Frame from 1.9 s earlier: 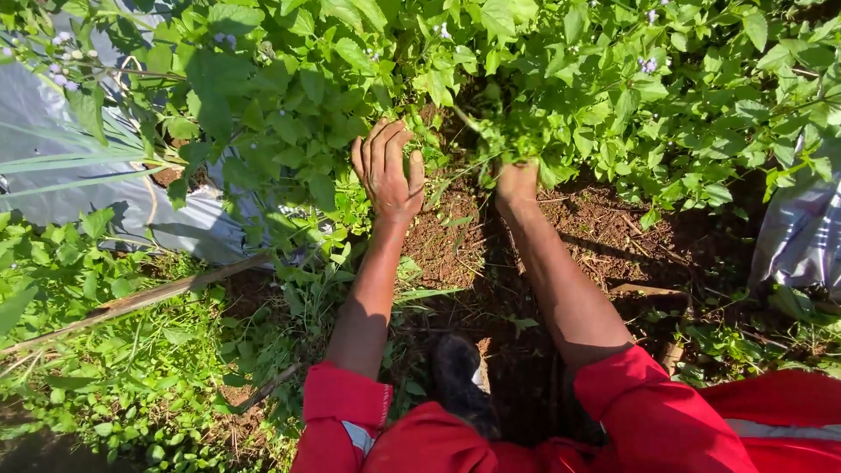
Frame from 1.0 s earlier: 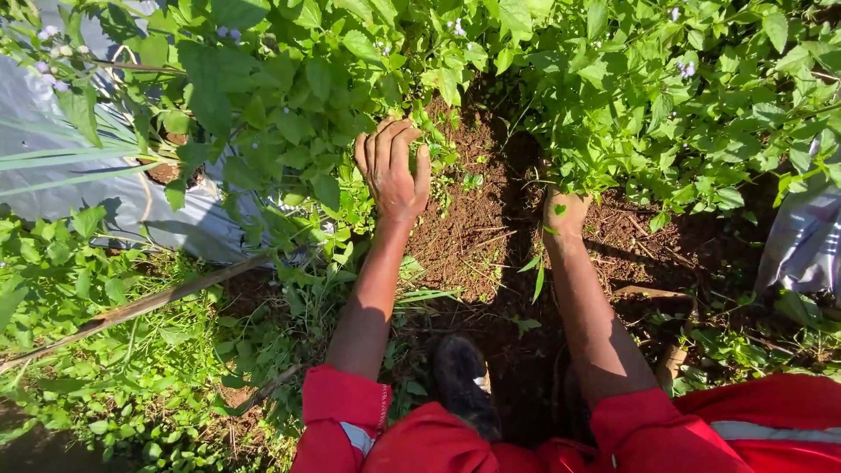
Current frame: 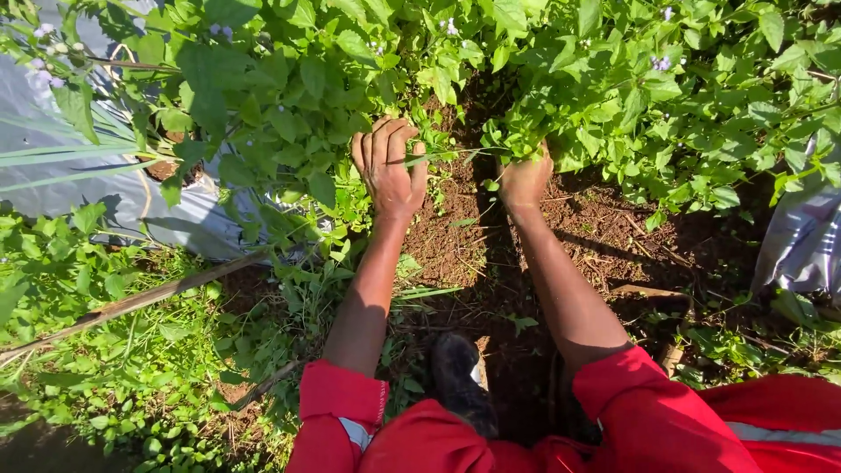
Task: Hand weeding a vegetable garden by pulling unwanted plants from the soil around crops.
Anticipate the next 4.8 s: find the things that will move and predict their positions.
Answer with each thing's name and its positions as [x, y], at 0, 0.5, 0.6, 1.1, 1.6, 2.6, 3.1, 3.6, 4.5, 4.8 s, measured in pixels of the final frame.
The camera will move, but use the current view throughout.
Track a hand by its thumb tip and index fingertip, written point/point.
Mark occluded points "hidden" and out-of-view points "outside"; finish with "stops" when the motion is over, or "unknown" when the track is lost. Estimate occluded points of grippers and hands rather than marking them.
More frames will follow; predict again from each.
bunch of leafy weeds with grass blades: [520, 137] [502, 194] [458, 182] [539, 156] [515, 134] [468, 147] [491, 146] [543, 169] [364, 340] [378, 366]
left hand: [418, 146]/[415, 135] [415, 145]/[416, 135] [413, 145]/[416, 133] [409, 150]/[415, 138] [407, 153]/[413, 138] [413, 154]/[413, 134] [409, 155]/[415, 137] [406, 157]/[411, 140] [272, 267]/[301, 240] [387, 242]/[390, 224]
right hand: [528, 166]/[522, 172] [479, 219]/[483, 196] [460, 211]/[462, 181] [524, 192]/[517, 191] [496, 166]/[503, 164] [484, 157]/[490, 157] [494, 162]/[498, 158] [529, 213]/[518, 202] [370, 344]/[345, 318] [391, 362]/[358, 347]

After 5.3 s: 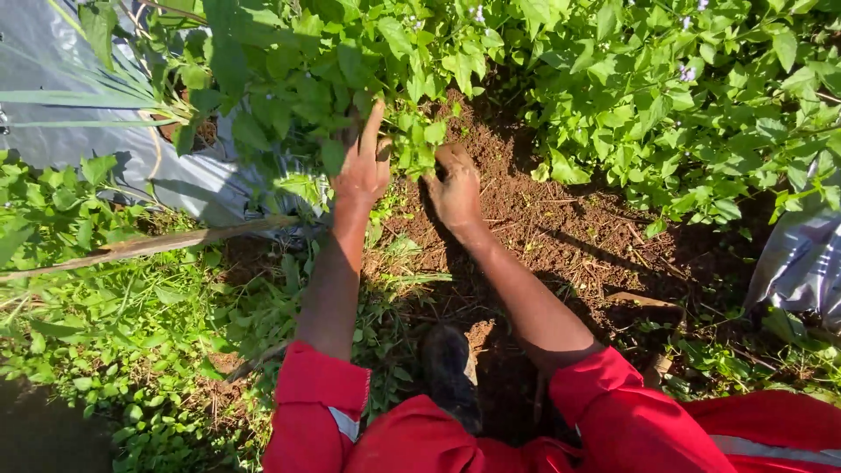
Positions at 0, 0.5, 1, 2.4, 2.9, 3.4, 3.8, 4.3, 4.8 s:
bunch of small leafy weeds: hidden [496, 144] [564, 168] [381, 195] [377, 210] [393, 242] [368, 195] [380, 220] [363, 243]
left hand: [391, 139]/[393, 104] [388, 145]/[376, 117] [370, 146]/[374, 126] [374, 240]/[360, 233] [372, 258]/[345, 243] [371, 259]/[347, 243] [377, 263]/[353, 246] [386, 273]/[344, 247] [371, 262]/[373, 262]
right hand: [434, 167]/[438, 146] [500, 155]/[497, 163] [551, 195]/[548, 185] [432, 187]/[421, 173] [406, 227]/[396, 189] [424, 237]/[407, 226] [389, 226]/[375, 203] [410, 221]/[390, 197] [408, 247]/[389, 232]

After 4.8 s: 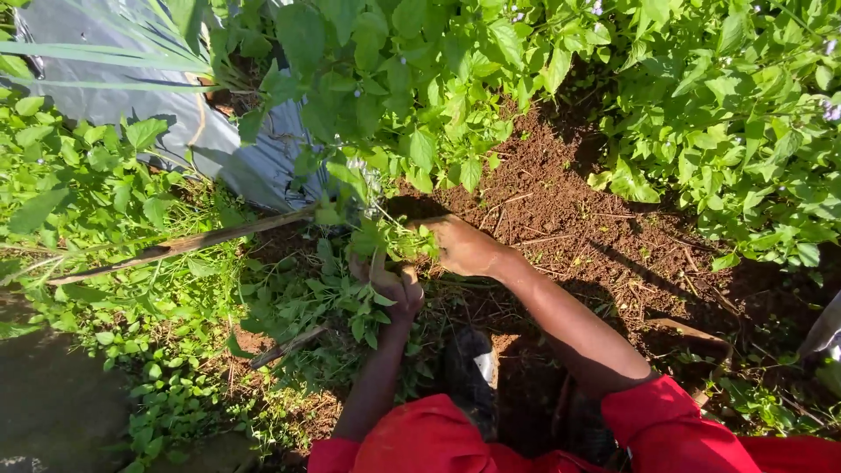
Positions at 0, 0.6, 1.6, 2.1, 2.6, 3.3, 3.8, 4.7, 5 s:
bunch of small leafy weeds: [394, 236] [390, 192] [598, 148] [346, 263] [324, 295] hidden hidden hidden hidden
bunch of weeds with soil-covered roots: hidden hidden hidden hidden hidden [498, 149] [523, 141] [580, 189] [565, 156]
left hand: [403, 258]/[406, 261] [403, 266]/[380, 252] [409, 274]/[386, 248] [394, 272]/[375, 253] [418, 244]/[398, 217] [442, 169]/[375, 163] [424, 165]/[390, 163] [418, 173]/[384, 156] [422, 172]/[387, 158]
right hand: [443, 247]/[424, 228] [427, 214]/[423, 214] [567, 184]/[571, 180] [339, 346]/[334, 293] [468, 188]/[483, 176] [486, 159]/[486, 161] [533, 174]/[533, 171] [580, 201]/[574, 205] [531, 178]/[550, 175]

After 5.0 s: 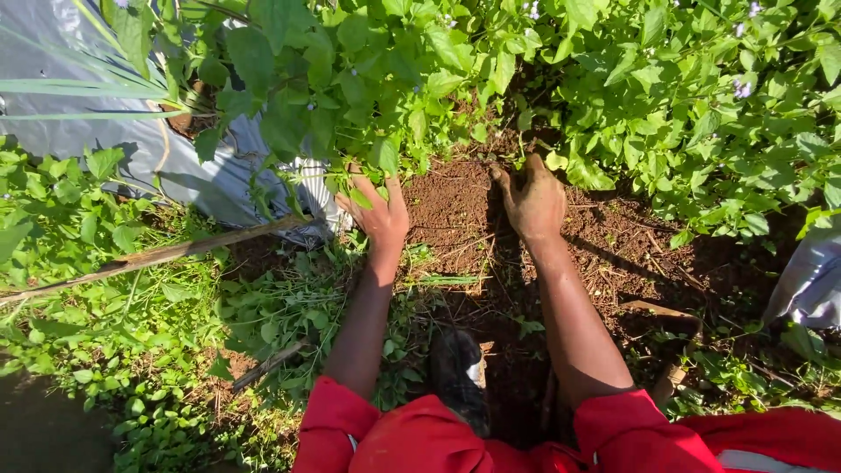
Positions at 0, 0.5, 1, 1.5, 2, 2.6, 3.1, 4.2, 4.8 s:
bunch of weeds with soil-covered roots: [528, 151] [470, 146] [472, 130] [496, 130] [501, 130] [494, 131] [463, 148] [451, 174] [500, 170]
left hand: [394, 177]/[360, 167] [396, 175]/[362, 166] [395, 176]/[359, 164] [396, 178]/[359, 165] [391, 174]/[355, 169] [393, 167]/[359, 164] [386, 175]/[352, 166] [399, 170]/[367, 152] [420, 166]/[367, 152]
right hand: [499, 175]/[516, 170] [467, 162]/[475, 147] [464, 155]/[479, 132] [477, 165]/[487, 157] [491, 147]/[502, 151] [478, 156]/[483, 161] [463, 160]/[457, 141] [445, 167]/[446, 154] [485, 156]/[474, 148]

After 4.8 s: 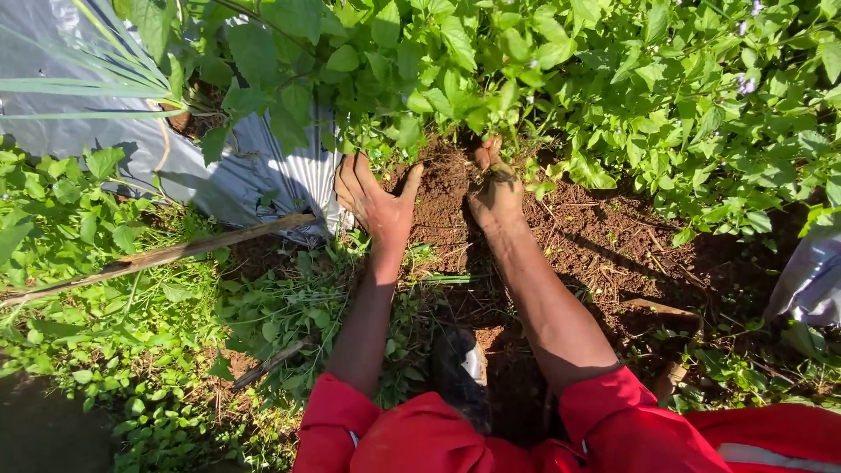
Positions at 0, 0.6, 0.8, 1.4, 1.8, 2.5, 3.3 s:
bunch of weeds with soil-covered roots: [499, 168] [554, 158] [539, 155] [528, 115] [491, 116] [485, 118] [501, 125]
left hand: [419, 165]/[366, 150] [401, 165]/[370, 156] stops
right hand: [484, 154]/[473, 146] [535, 169]/[541, 165] [539, 163]/[537, 157] [499, 139]/[500, 135] [483, 136]/[487, 121] [474, 138]/[502, 101] [481, 145]/[482, 143]

